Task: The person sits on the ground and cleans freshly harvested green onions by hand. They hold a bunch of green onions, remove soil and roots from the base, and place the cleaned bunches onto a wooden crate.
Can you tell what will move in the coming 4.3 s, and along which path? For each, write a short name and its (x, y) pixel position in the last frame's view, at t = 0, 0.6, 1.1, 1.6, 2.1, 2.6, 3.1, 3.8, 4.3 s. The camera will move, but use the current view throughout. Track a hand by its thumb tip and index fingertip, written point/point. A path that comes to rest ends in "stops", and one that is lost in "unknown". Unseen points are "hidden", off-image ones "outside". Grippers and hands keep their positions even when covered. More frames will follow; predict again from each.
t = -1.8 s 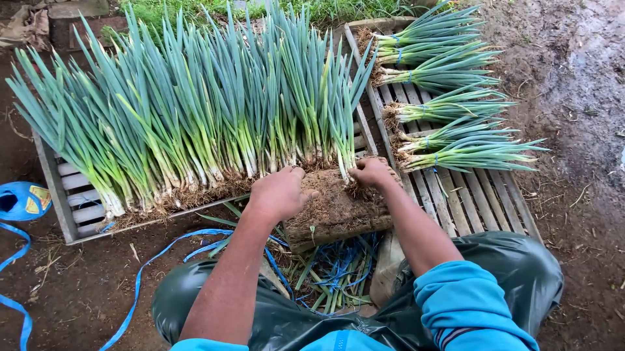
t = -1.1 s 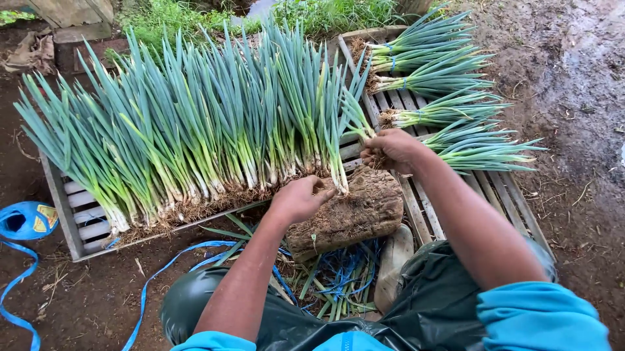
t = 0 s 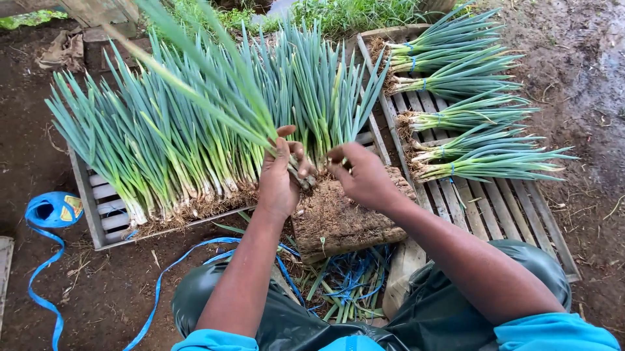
bunch of long green onions: (234, 98) (303, 106) (315, 111) (315, 110) (238, 115) (212, 132) (211, 134) (208, 141) (205, 138)
left hand: (281, 139)/(293, 128) (280, 152)/(326, 146) (286, 157)/(335, 156) (282, 155)/(333, 150) (263, 145)/(289, 142) (248, 149)/(268, 146) (239, 150)/(260, 143) stops
right hand: (329, 166)/(327, 157) (332, 147)/(333, 148) (321, 170)/(328, 163) (322, 167)/(324, 158) (343, 182)/(333, 161) (306, 197)/(305, 195) (311, 184)/(309, 182) (318, 197)/(319, 192) (321, 197)/(329, 194)

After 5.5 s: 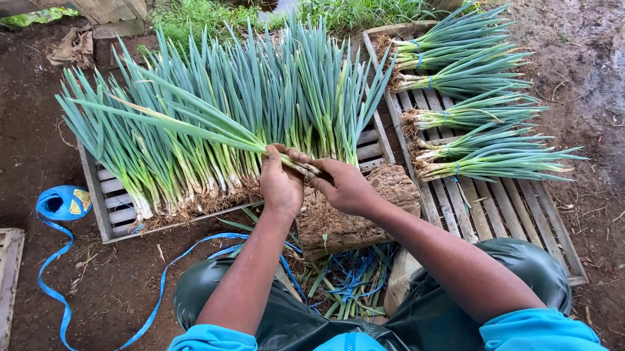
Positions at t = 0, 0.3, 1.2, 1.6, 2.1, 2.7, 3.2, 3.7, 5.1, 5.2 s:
bunch of long green onions: (215, 127) (211, 125) (178, 145) (181, 148) (179, 155) (163, 172) (159, 172) (173, 168) (166, 161) (166, 160)
left hand: (265, 147)/(279, 149) (271, 146)/(283, 147) (229, 145)/(255, 171) (233, 147)/(259, 172) (231, 151)/(262, 171) (201, 155)/(236, 168) (213, 157)/(248, 172) (233, 154)/(265, 172) (222, 150)/(254, 170) (222, 150)/(253, 170)
right hand: (310, 182)/(309, 165) (311, 175)/(308, 167) (323, 184)/(309, 156) (316, 190)/(313, 187) (322, 187)/(316, 189) (341, 171)/(338, 173) (305, 205)/(310, 192) (316, 194)/(312, 194) (338, 199)/(332, 189) (337, 200)/(329, 185)

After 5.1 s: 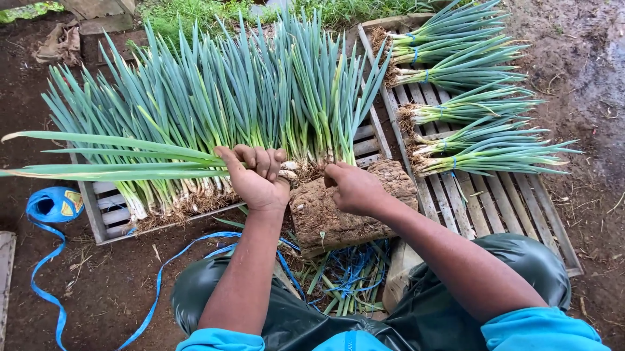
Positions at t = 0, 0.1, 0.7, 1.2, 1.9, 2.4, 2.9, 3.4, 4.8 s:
bunch of long green onions: (158, 161) (158, 161) (172, 146) (178, 134) (191, 114) (190, 127) (185, 121) (176, 130) (234, 93)
left hand: (216, 148)/(249, 168) (216, 148)/(249, 168) (224, 146)/(256, 170) (232, 145)/(262, 171) (242, 140)/(263, 173) (241, 144)/(268, 169) (236, 140)/(264, 167) (226, 141)/(257, 164) (264, 135)/(281, 136)
right hand: (335, 195)/(329, 186) (334, 197)/(327, 182) (321, 170)/(313, 169) (335, 171)/(328, 171) (323, 187)/(312, 188) (325, 186)/(322, 186) (321, 178)/(307, 166) (342, 189)/(332, 185) (312, 189)/(313, 177)

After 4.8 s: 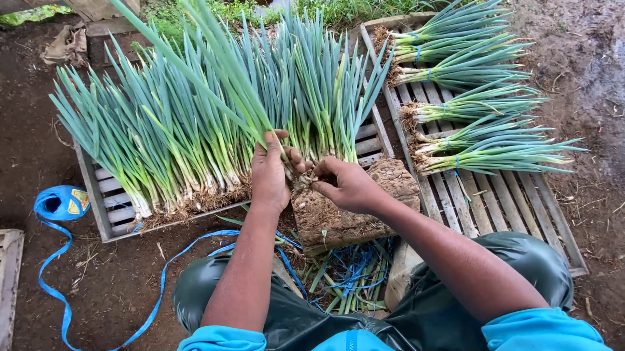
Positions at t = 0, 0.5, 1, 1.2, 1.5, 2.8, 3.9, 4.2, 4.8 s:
bunch of long green onions: (237, 93) (237, 97) (253, 97) (217, 96) (210, 101) (185, 126) (208, 103) (238, 98) (247, 101)
left hand: (266, 134)/(284, 135) (270, 134)/(285, 147) (279, 134)/(294, 149) (260, 134)/(278, 145) (251, 135)/(271, 145) (219, 152)/(250, 144) (240, 140)/(271, 142) (258, 137)/(285, 143) (264, 140)/(292, 147)
right hand: (315, 188)/(316, 176) (309, 187)/(311, 180) (316, 189)/(321, 192) (313, 183)/(315, 188) (314, 183)/(315, 188) (323, 218)/(325, 211) (375, 174)/(374, 161) (346, 180)/(358, 169) (355, 183)/(356, 177)

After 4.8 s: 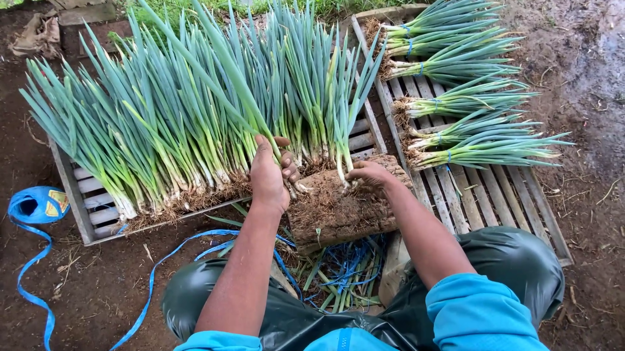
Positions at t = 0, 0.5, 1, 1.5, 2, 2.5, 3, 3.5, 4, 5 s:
bunch of long green onions: (237, 96) (243, 96) (256, 96) (230, 98) (182, 101) (198, 92) (221, 93) (213, 105) (206, 112) (166, 137)
left hand: (256, 137)/(285, 143) (258, 138)/(288, 145) (261, 136)/(295, 147) (266, 137)/(286, 152) (221, 135)/(252, 149) (219, 137)/(259, 140) (247, 135)/(281, 145) (258, 134)/(273, 149) (262, 131)/(273, 142) (225, 133)/(249, 158)
right hand: (349, 178)/(349, 172) (347, 183)/(349, 173) (309, 170)/(298, 141) (291, 183)/(290, 168) (286, 184)/(288, 174) (330, 200)/(327, 202) (302, 188)/(303, 182) (302, 180)/(302, 174) (304, 181)/(303, 170) (314, 176)/(310, 175)

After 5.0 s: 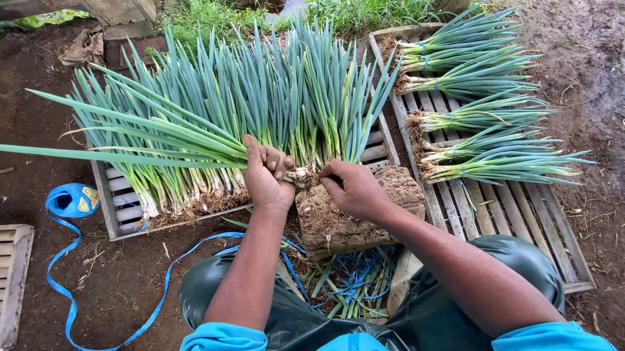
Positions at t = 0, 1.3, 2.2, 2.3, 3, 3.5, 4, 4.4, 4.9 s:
bunch of long green onions: (190, 139) (182, 147) (201, 132) (203, 131) (190, 132) (154, 140) (144, 139) stops
small bunch of thin green onions: (353, 135) (353, 135) (359, 135) (365, 131) (361, 140) (356, 170) (369, 181) (372, 176) (377, 178)
left hand: (243, 138)/(263, 162) (230, 144)/(253, 166) (255, 141)/(272, 163) (256, 140)/(272, 162) (249, 139)/(264, 159) (206, 137)/(227, 155) stops
right hand: (324, 182)/(321, 181) (338, 179)/(344, 183) (352, 185)/(356, 178) (356, 185)/(356, 172) (359, 194)/(351, 183) (300, 195)/(300, 178) (327, 203)/(325, 197) (334, 200)/(334, 195) (348, 196)/(339, 189)

